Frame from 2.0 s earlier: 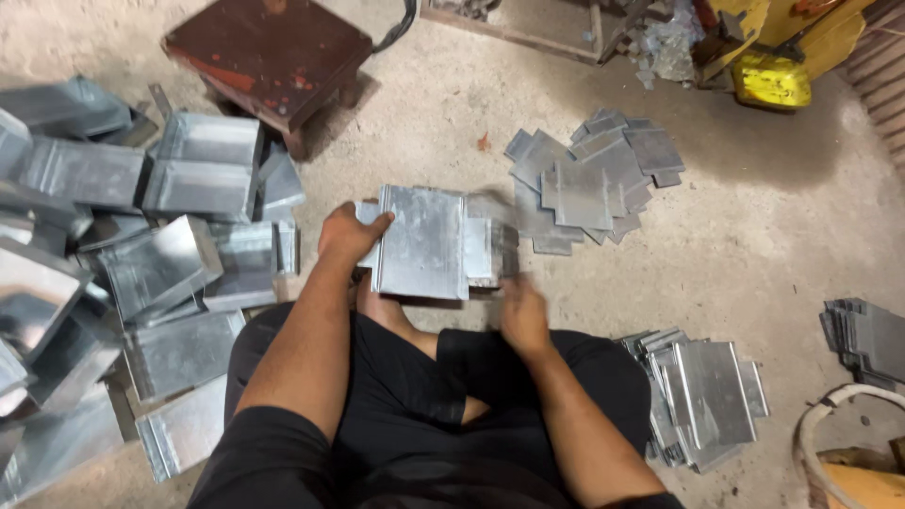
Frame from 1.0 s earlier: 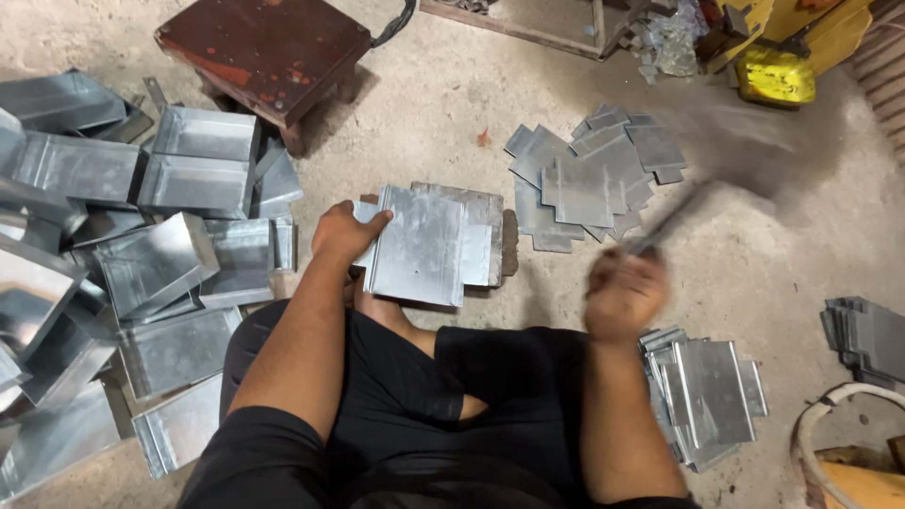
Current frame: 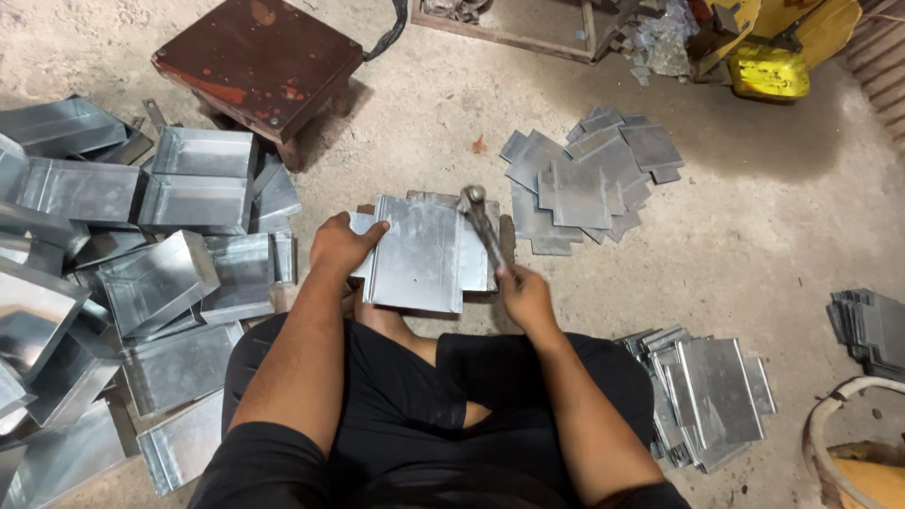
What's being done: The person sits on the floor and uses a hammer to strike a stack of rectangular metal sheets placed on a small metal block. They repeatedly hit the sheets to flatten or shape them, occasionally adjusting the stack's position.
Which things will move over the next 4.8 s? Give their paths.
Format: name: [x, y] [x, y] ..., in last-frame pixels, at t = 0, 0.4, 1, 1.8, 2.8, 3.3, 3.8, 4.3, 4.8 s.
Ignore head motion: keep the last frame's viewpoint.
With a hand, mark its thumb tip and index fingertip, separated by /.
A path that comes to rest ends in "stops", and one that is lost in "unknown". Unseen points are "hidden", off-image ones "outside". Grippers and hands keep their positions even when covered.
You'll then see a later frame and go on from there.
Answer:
ball-peen hammer: [485, 230] [626, 208] [495, 219] [479, 251] [485, 261] [544, 249] [505, 249] [503, 250] [500, 241]
notched metal sheet with folded edges: [416, 254] [415, 241] [408, 233] [402, 231] [392, 223] [388, 228] stops
left hand: [386, 224]/[348, 222] [372, 214]/[346, 222] [364, 211]/[341, 220] [356, 208]/[336, 216] [342, 201]/[327, 210] [346, 209]/[319, 196] [342, 208]/[318, 193] stops
right hand: [511, 260]/[513, 256] [577, 262]/[578, 251] [501, 256]/[513, 226] [489, 273]/[495, 249] [492, 296]/[497, 269] [543, 279]/[556, 251] [511, 273]/[520, 248] [507, 278]/[515, 255] [503, 271]/[511, 243]

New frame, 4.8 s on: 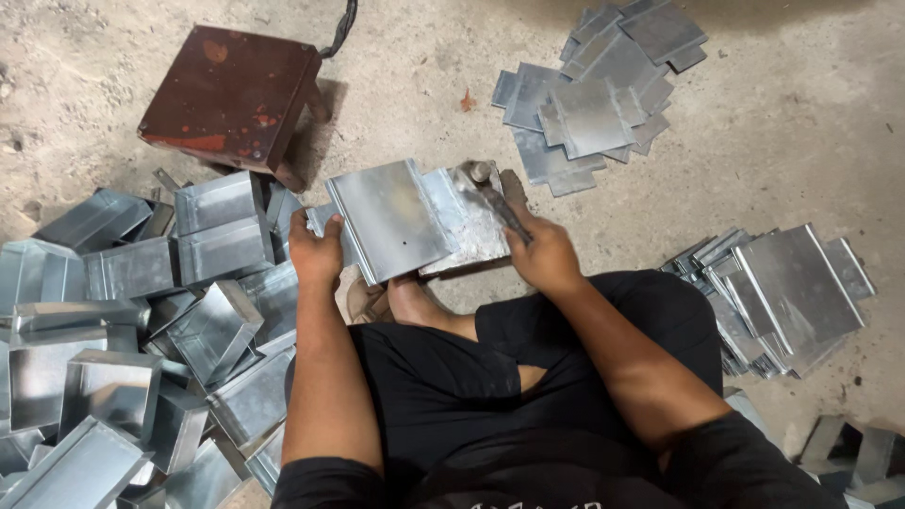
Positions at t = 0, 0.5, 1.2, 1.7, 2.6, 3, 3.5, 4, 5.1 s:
ball-peen hammer: [496, 199] [492, 203] [525, 171] [521, 175] [501, 171] [487, 187] [488, 193] [527, 206] [554, 184]
notched metal sheet with folded edges: [387, 221] [391, 226] [394, 228] [399, 228] [402, 230] [402, 231] [394, 231] [398, 182] [411, 219]
left hand: [339, 218]/[313, 210] [341, 220]/[316, 212] [343, 221]/[322, 211] [345, 221]/[325, 211] [347, 222]/[324, 214] [347, 218]/[328, 209] [342, 224]/[324, 218] [350, 227]/[347, 216] [377, 218]/[343, 236]
right hand: [508, 230]/[508, 198] [507, 234]/[508, 205] [518, 214]/[524, 190] [521, 220]/[530, 190] [512, 218]/[516, 188] [502, 222]/[505, 190] [501, 225]/[504, 198] [515, 204]/[516, 210] [554, 233]/[560, 204]

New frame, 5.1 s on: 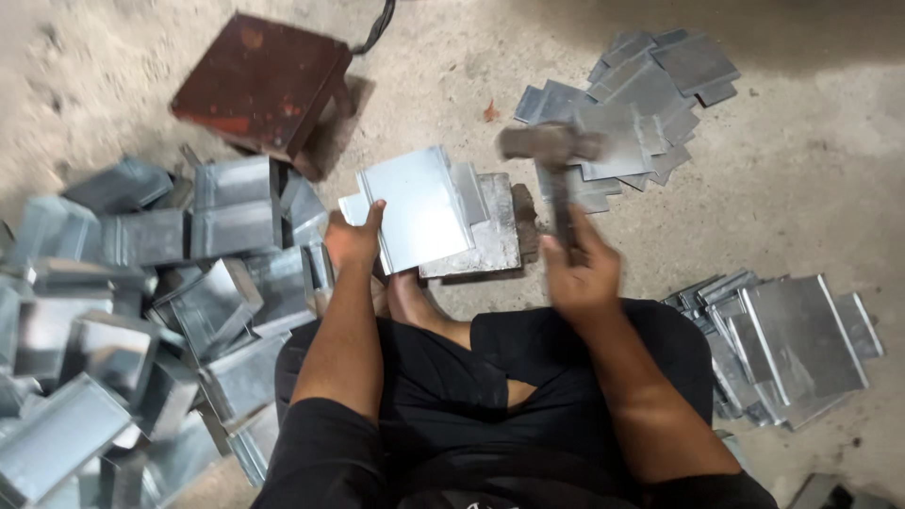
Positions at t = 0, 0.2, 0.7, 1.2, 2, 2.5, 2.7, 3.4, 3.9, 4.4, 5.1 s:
ball-peen hammer: [559, 184] [834, 321] [568, 156] [504, 214] [709, 223] [705, 151] [559, 238] [480, 243] [680, 284] [798, 219] [795, 281]
notched metal sheet with folded edges: [416, 209] [416, 209] [406, 196] [401, 197] [412, 202] [415, 206] [415, 204] [413, 204] [416, 210] stops
right hand: [553, 233]/[562, 205] [696, 277]/[694, 261] [556, 234]/[572, 201] [511, 252]/[523, 230] [583, 269]/[590, 223] [631, 234]/[629, 202] [539, 269]/[538, 243] [509, 261]/[515, 243] [590, 279]/[590, 249] [685, 252]/[687, 225] [675, 274]/[707, 228]

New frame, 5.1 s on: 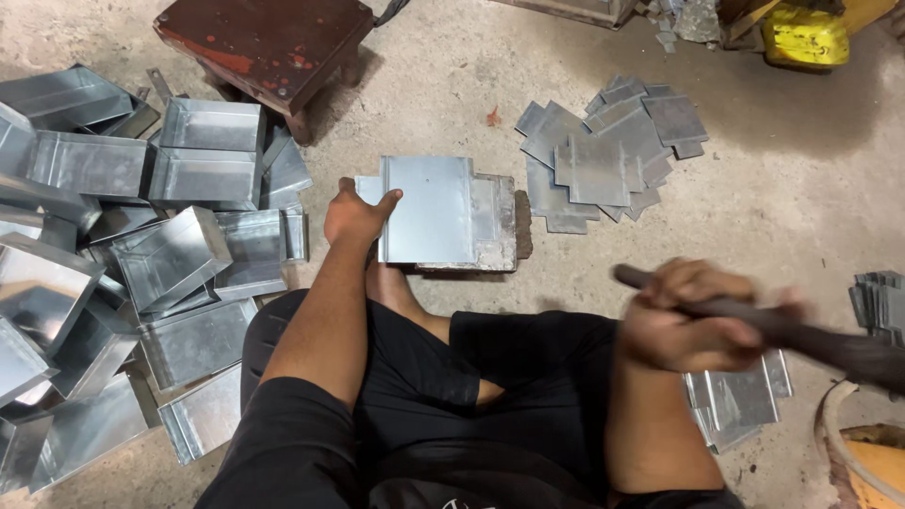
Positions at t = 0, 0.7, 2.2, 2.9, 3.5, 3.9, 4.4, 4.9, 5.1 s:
ball-peen hammer: [806, 336] [645, 291] [553, 171] [566, 171] [525, 188] [586, 236] [676, 225] [589, 165] [635, 254]
notched metal sheet with folded edges: [426, 209] [424, 212] [417, 216] [417, 223] [416, 224] [413, 227] stops
right hand: [701, 314]/[736, 281] [580, 288]/[605, 254] [542, 241]/[560, 211] [551, 223]/[570, 195] [522, 238]/[538, 210] [532, 254]/[552, 226] [601, 244]/[611, 218] [566, 219]/[589, 185] [569, 248]/[590, 216]

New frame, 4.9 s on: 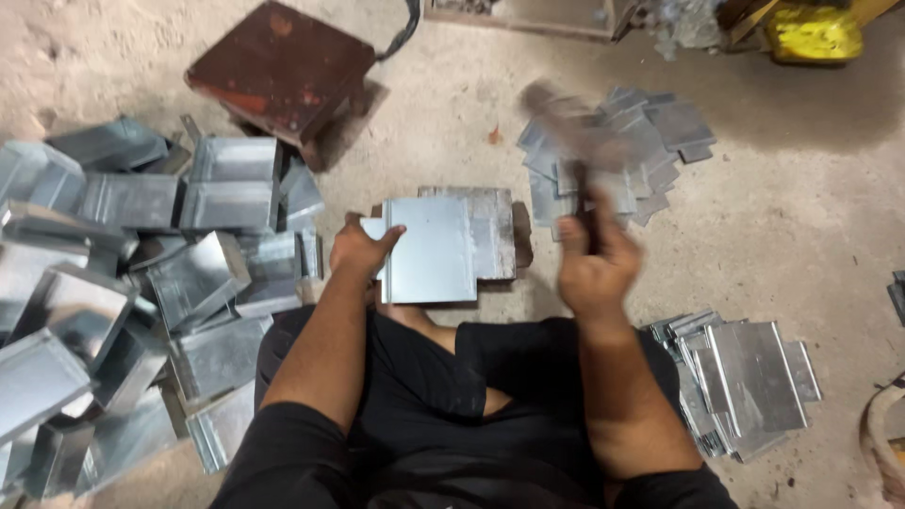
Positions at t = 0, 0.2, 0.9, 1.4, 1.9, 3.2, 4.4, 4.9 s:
ball-peen hammer: [581, 173] [633, 256] [531, 223] [541, 200] [535, 223] [519, 242] [553, 260] [554, 263]
notched metal sheet with folded edges: [428, 250] [428, 249] [431, 249] [432, 251] [431, 249] [425, 236] [461, 220] [446, 254]
left hand: [405, 229]/[357, 219] [406, 229]/[358, 216] [407, 233]/[359, 216] [408, 234]/[362, 219] [403, 227]/[357, 212] [374, 214]/[353, 213] [428, 211]/[421, 209] [488, 195]/[473, 202]
right hand: [562, 226]/[583, 192] [568, 254]/[586, 221] [525, 241]/[535, 216] [523, 233]/[539, 211] [525, 251]/[532, 230] [523, 275]/[525, 271] [538, 269]/[543, 276] [536, 271]/[541, 277]

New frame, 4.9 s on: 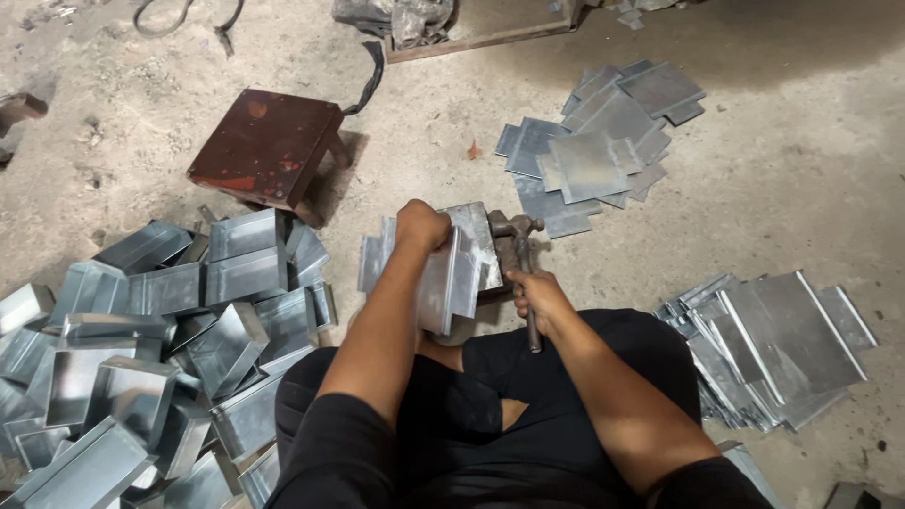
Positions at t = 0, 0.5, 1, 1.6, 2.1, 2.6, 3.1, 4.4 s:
ball-peen hammer: [525, 259] [517, 255] [521, 222] [474, 276] [675, 357] [681, 223] [497, 208] [562, 188]
notched metal sheet with folded edges: [420, 277] [420, 281] [412, 271] [398, 250] [398, 252] [401, 251] [402, 253] [411, 255]
left hand: [443, 212]/[434, 222] [392, 272]/[348, 263] [374, 257]/[343, 272] [362, 246]/[340, 266] [359, 246]/[339, 265] [362, 245]/[340, 262] [360, 245]/[340, 262] [369, 246]/[348, 262]
right hand: [509, 271]/[516, 276] [502, 272]/[509, 276] [525, 266]/[530, 252] [493, 314]/[494, 298] [596, 355]/[561, 314] [607, 279]/[588, 272] [511, 261]/[519, 283] [552, 263]/[548, 279]

